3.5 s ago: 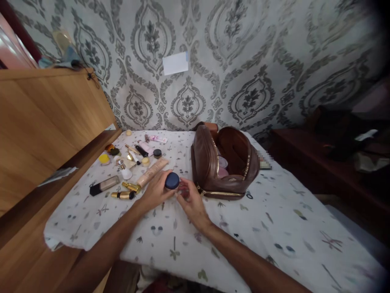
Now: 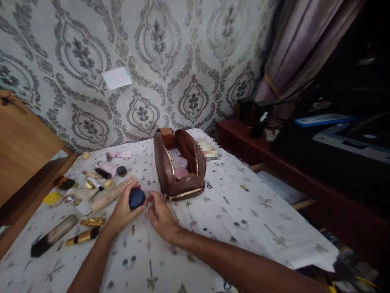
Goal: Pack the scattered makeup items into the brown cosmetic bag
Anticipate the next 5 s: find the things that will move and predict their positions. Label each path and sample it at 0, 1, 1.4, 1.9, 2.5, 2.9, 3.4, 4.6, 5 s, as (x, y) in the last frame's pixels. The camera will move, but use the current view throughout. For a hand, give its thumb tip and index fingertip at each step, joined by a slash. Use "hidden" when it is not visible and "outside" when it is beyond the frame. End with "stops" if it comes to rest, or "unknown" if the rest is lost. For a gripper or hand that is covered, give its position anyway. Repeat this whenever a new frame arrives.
beige cosmetic jar with dark blue lid: (136, 199) (145, 201) (144, 201) (143, 202) (143, 203) (142, 203) stops
left hand: (144, 201)/(138, 183) (146, 204)/(146, 189) (142, 207)/(143, 185) (143, 207)/(145, 187) (143, 206)/(145, 189) (142, 209)/(146, 190) (141, 208)/(142, 191) (140, 211)/(141, 186) (135, 212)/(139, 186)
right hand: (151, 210)/(147, 191) (143, 213)/(145, 200) (142, 214)/(147, 199) (141, 215)/(146, 200) (139, 215)/(146, 201) (140, 215)/(146, 201) (140, 216)/(146, 201) (138, 217)/(143, 202) (133, 220)/(140, 205)

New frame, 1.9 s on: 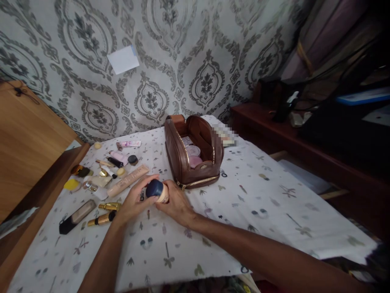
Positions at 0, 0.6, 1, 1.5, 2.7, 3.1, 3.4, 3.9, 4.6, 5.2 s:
beige cosmetic jar with dark blue lid: (157, 190) (157, 191) (157, 191) (156, 191) (156, 191) (155, 192) (156, 190) (155, 193) (156, 191) (171, 168)
left hand: (158, 195)/(159, 176) (158, 194)/(158, 178) (157, 197)/(159, 179) (155, 196)/(156, 180) (155, 199)/(155, 175) (151, 200)/(152, 175) (155, 199)/(156, 177) (149, 205)/(154, 174) (160, 207)/(161, 184) (166, 203)/(166, 182)
right hand: (156, 202)/(160, 189) (154, 202)/(160, 189) (155, 202)/(159, 189) (154, 203)/(159, 189) (153, 204)/(157, 190) (149, 206)/(154, 193) (149, 206)/(155, 191) (148, 204)/(151, 187) (153, 204)/(152, 177) (169, 176)/(167, 156)

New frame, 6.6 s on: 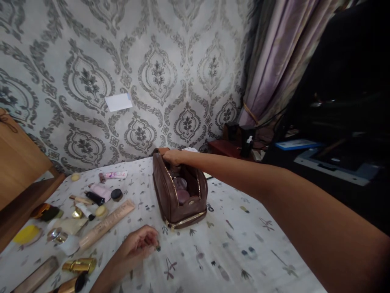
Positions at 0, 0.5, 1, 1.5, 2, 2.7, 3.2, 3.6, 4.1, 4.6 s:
white bottle with silver cap: (65, 242) (65, 242) (65, 242) (65, 242) (65, 242) (65, 242) (65, 242) (65, 243) (82, 234) (123, 234)
left hand: (153, 246)/(158, 237) (154, 247)/(158, 241) (154, 247)/(158, 242) (154, 247)/(158, 240) (149, 237)/(152, 233) (111, 226)/(118, 223) (60, 233)/(54, 221) (64, 239)/(63, 234) (74, 232)/(80, 225) (120, 226)/(125, 221)

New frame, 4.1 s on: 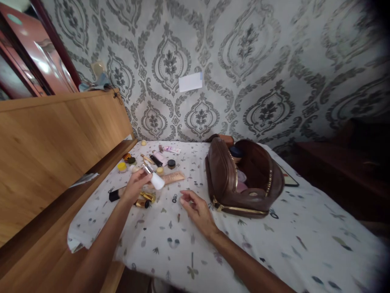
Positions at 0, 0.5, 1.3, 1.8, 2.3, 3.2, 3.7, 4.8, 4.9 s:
white bottle with silver cap: (154, 177) (179, 190) (170, 197) (174, 203) (179, 209) (274, 168) (280, 169) (263, 159) (263, 159)
left hand: (152, 173)/(152, 172) (181, 183)/(182, 182) (178, 199)/(176, 193) unknown
right hand: (180, 198)/(179, 194) (179, 201)/(178, 193) (179, 208)/(183, 188) (176, 205)/(176, 197) (180, 203)/(178, 193) (287, 161)/(285, 152) (299, 160)/(296, 158) (322, 143)/(304, 135) (322, 143)/(304, 136)

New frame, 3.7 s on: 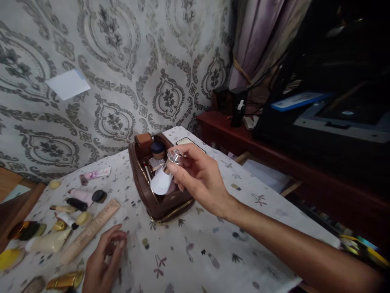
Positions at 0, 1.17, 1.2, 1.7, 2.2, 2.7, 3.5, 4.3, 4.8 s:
white bottle with silver cap: (165, 175) (150, 169) (150, 169) (154, 178) (177, 164) (169, 163) (167, 176) (155, 182) hidden
left hand: (122, 240)/(120, 227) (143, 193)/(136, 175) (143, 193)/(137, 175) (138, 199)/(148, 183) (165, 220)/(174, 205) (158, 221)/(174, 205) (156, 218)/(174, 203) (158, 221)/(166, 206) (157, 221)/(165, 207)
right hand: (167, 165)/(170, 158) (166, 146)/(156, 138) (166, 146)/(157, 139) (165, 154)/(160, 151) (180, 140)/(179, 140) (173, 153)/(173, 151) (168, 170)/(166, 176) (156, 179)/(152, 182) (157, 187)/(152, 187)

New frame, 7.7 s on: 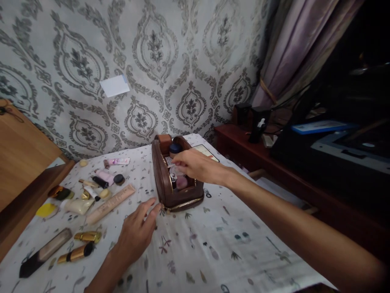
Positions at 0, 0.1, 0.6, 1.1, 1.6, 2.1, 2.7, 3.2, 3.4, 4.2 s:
left hand: (150, 215)/(161, 205) (147, 215)/(157, 205) (136, 211)/(142, 203) (118, 211)/(125, 206) (116, 209)/(124, 205) (116, 210)/(123, 207) (116, 212)/(124, 210) (75, 225)/(82, 217) (89, 232)/(90, 216) (107, 222)/(107, 208)

